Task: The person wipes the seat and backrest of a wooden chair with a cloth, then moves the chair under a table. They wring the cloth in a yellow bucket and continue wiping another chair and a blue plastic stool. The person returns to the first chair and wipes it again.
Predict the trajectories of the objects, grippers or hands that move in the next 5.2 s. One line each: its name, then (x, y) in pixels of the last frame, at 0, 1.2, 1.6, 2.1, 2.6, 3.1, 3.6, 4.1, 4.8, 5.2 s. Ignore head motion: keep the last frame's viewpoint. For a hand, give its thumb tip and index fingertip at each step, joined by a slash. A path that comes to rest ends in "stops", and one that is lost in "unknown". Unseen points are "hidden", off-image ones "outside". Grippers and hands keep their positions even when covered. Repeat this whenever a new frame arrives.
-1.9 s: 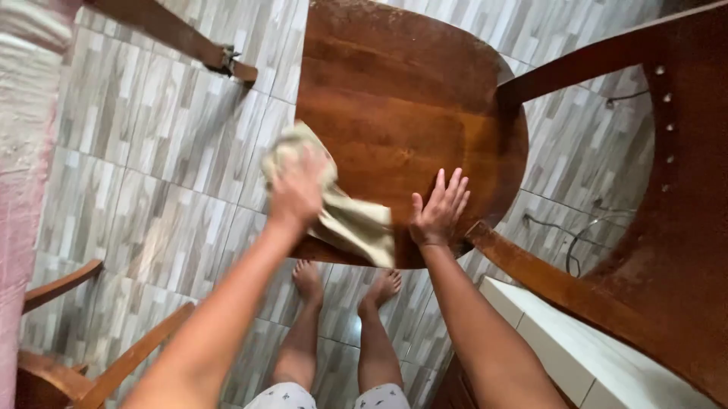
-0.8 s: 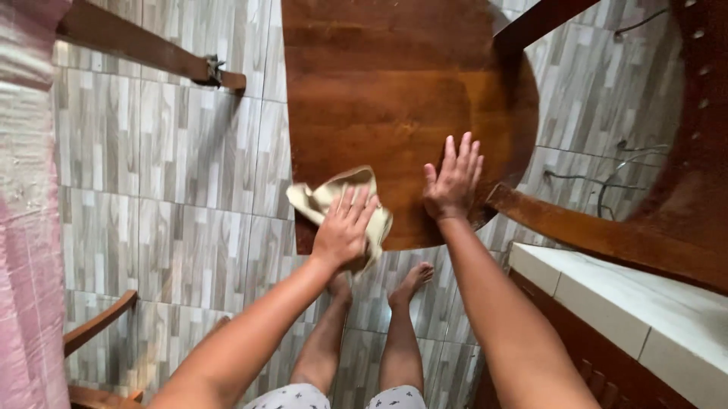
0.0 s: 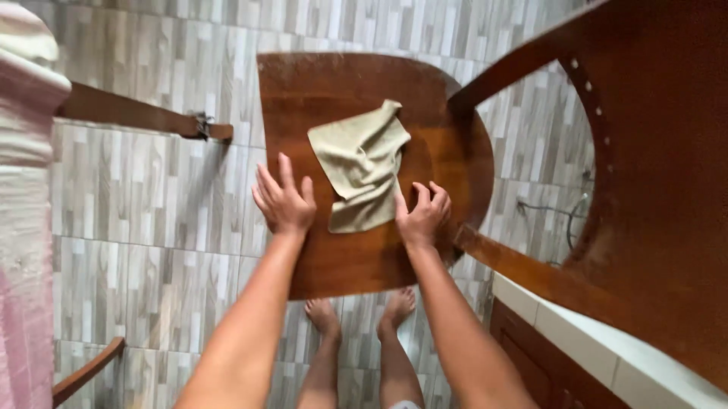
beige cloth: (359, 165) (391, 129) (365, 100) (362, 129) (361, 138) (406, 172) (411, 197) (386, 179) (375, 77) (376, 124)
left hand: (311, 176)/(290, 151) (316, 177)/(301, 148) (319, 176)/(303, 147) (315, 176)/(299, 147) (317, 178)/(302, 152) (318, 176)/(304, 148) (321, 177)/(307, 150) (318, 177)/(306, 150) (319, 170)/(295, 144) (316, 173)/(296, 144)
right hand: (398, 195)/(417, 185) (392, 151)/(412, 118) (371, 115)/(363, 88) (355, 155)/(353, 136) (359, 163)/(356, 142) (408, 202)/(412, 175) (409, 217)/(416, 191) (379, 199)/(379, 166) (356, 88)/(351, 57) (357, 142)/(349, 115)

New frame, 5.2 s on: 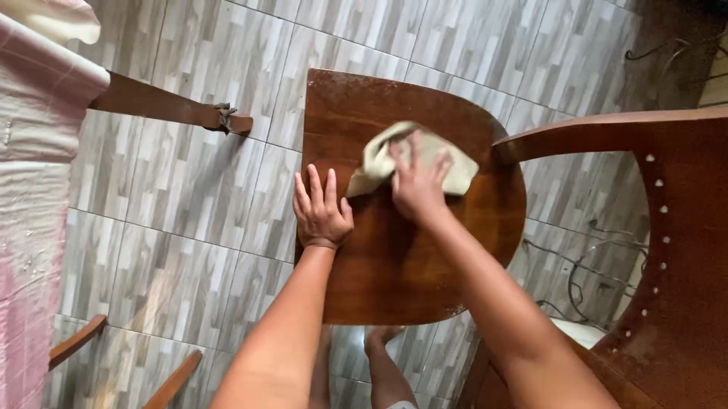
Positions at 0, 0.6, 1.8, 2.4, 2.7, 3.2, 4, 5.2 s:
beige cloth: (413, 159) (386, 107) (345, 359) (369, 258) (413, 275) (364, 257) (476, 229) (387, 232)
left hand: (345, 200)/(330, 168) (343, 203)/(328, 183) (312, 384)/(318, 378) (425, 267)/(404, 229) (422, 319)/(435, 291) (379, 276)/(390, 261) (478, 246)/(479, 238) (407, 276)/(414, 251)
right hand: (391, 174)/(387, 145) (346, 110)/(349, 79) (370, 392)/(372, 385) (457, 310)/(467, 305) (470, 303)/(465, 290) (468, 302)/(470, 292) (509, 255)/(501, 248) (434, 253)/(458, 220)

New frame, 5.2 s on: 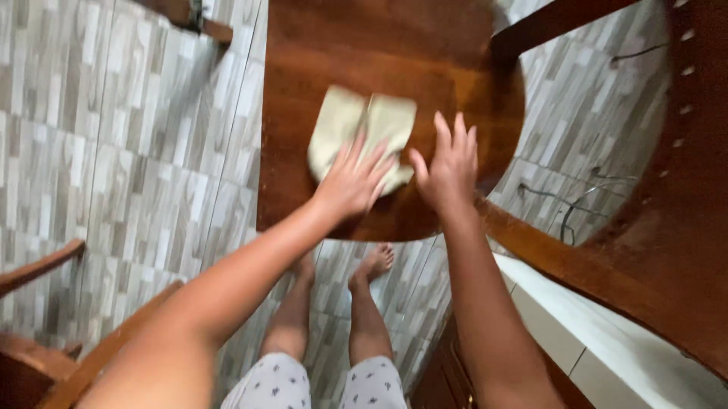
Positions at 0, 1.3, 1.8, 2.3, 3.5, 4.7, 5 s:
beige cloth: (362, 136) (346, 217) outside outside outside outside outside
left hand: (382, 187)/(391, 159) (358, 203)/(356, 185) outside outside unknown
right hand: (411, 155)/(440, 116) (432, 230)/(431, 216) outside outside outside outside outside

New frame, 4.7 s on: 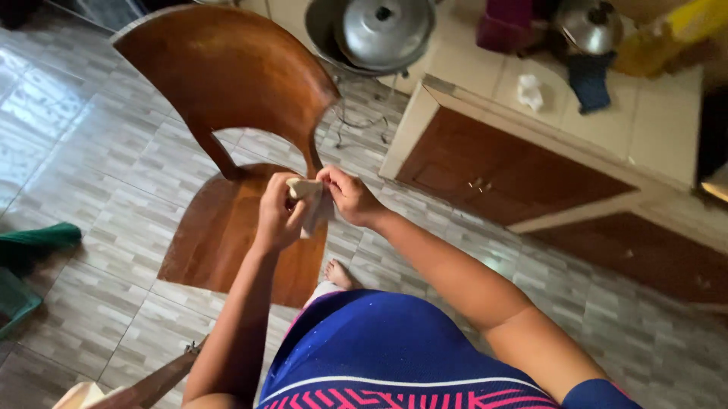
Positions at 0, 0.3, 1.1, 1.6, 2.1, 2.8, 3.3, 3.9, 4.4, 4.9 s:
beige cloth: (309, 202) (347, 249) (231, 272) (158, 165) (189, 36) (263, 58) (295, 50) (108, 48) (295, 79) (288, 32)
left hand: (306, 196)/(301, 183) (342, 228)/(322, 220) (200, 276)/(188, 260) (96, 139)/(99, 128) (189, 22)/outside (251, 60)/(260, 40) (304, 83)/(309, 55) (95, 24)/(94, 14) (298, 110)/(310, 88) (295, 61)/(307, 40)
right hand: (325, 183)/(316, 179) (347, 242)/(344, 226) (257, 255)/(256, 244) (209, 150)/(195, 133) (305, 38)/(324, 44) (345, 42)/(332, 52) (334, 35)/(324, 44) (259, 43)/(275, 17) outside/(300, 8) (331, 5)/(318, 10)

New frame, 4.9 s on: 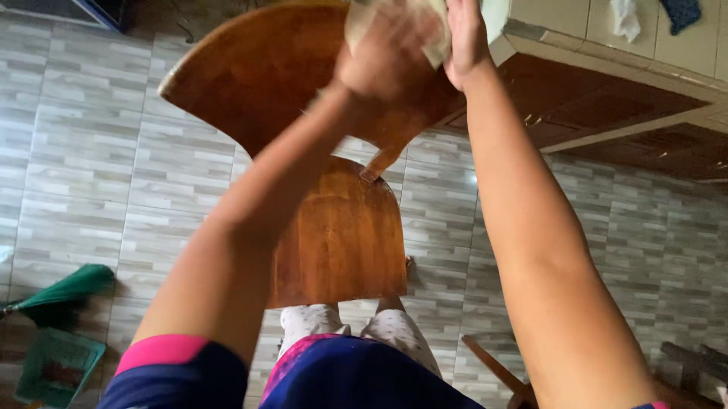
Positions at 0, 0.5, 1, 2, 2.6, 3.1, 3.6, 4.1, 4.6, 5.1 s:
beige cloth: (398, 28) (255, 71) (290, 92) (411, 96) (466, 195) (467, 153) (583, 343) (616, 342) (646, 341) hidden
wooden chair with curved backrest: (332, 214) (332, 214) (332, 214) (332, 214) (332, 214) (325, 210) (353, 272) (380, 279) (384, 280) (397, 309)
left hand: (410, 67)/(429, 37) (211, 45)/(210, 42) (330, 41)/(332, 2) (453, 112)/(436, 87) (508, 121)/(451, 124) (467, 96)/(433, 91) (545, 277)/(516, 275) (589, 335)/(570, 326) (598, 301)/(593, 298) (608, 265)/(607, 314)
right hand: outside (386, 60)/(391, 15) (407, 31)/(400, 8) (472, 12)/(408, 43) (410, 32)/(394, 39) (380, 38)/(382, 46) (474, 217)/(478, 208) (471, 207)/(475, 210) (472, 190)/(477, 204) (505, 251)/(507, 258)

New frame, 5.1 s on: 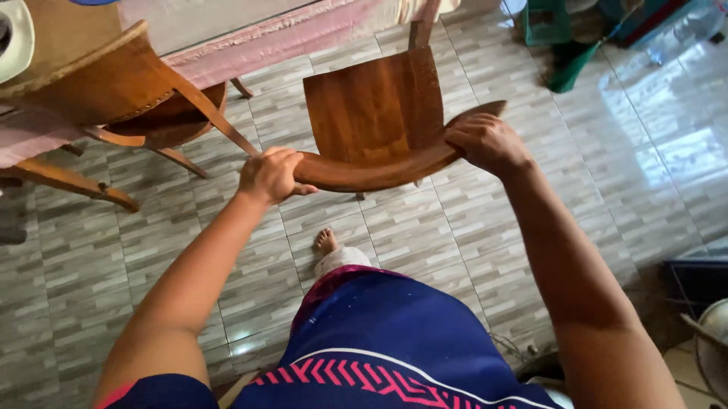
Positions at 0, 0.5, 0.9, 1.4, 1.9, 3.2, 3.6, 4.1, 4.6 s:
beige cloth: hidden hidden hidden hidden (264, 86) (342, 21) (344, 39) hidden hidden
wooden chair with curved backrest: (375, 131) (349, 111) (339, 91) (333, 83) (348, 78) (370, 41) (370, 48) (341, 47) (324, 51)
left hand: (320, 194)/(298, 154) (259, 166)/(240, 133) (267, 116)/(243, 84) (295, 88)/(267, 61) (348, 88)/(308, 68) outside (413, 13)/(372, 16) outside outside
right hand: (452, 144)/(449, 138) (392, 114)/(391, 111) (393, 82)/(391, 76) (410, 45)/(407, 35) (418, 48)/(414, 35) outside outside outside outside

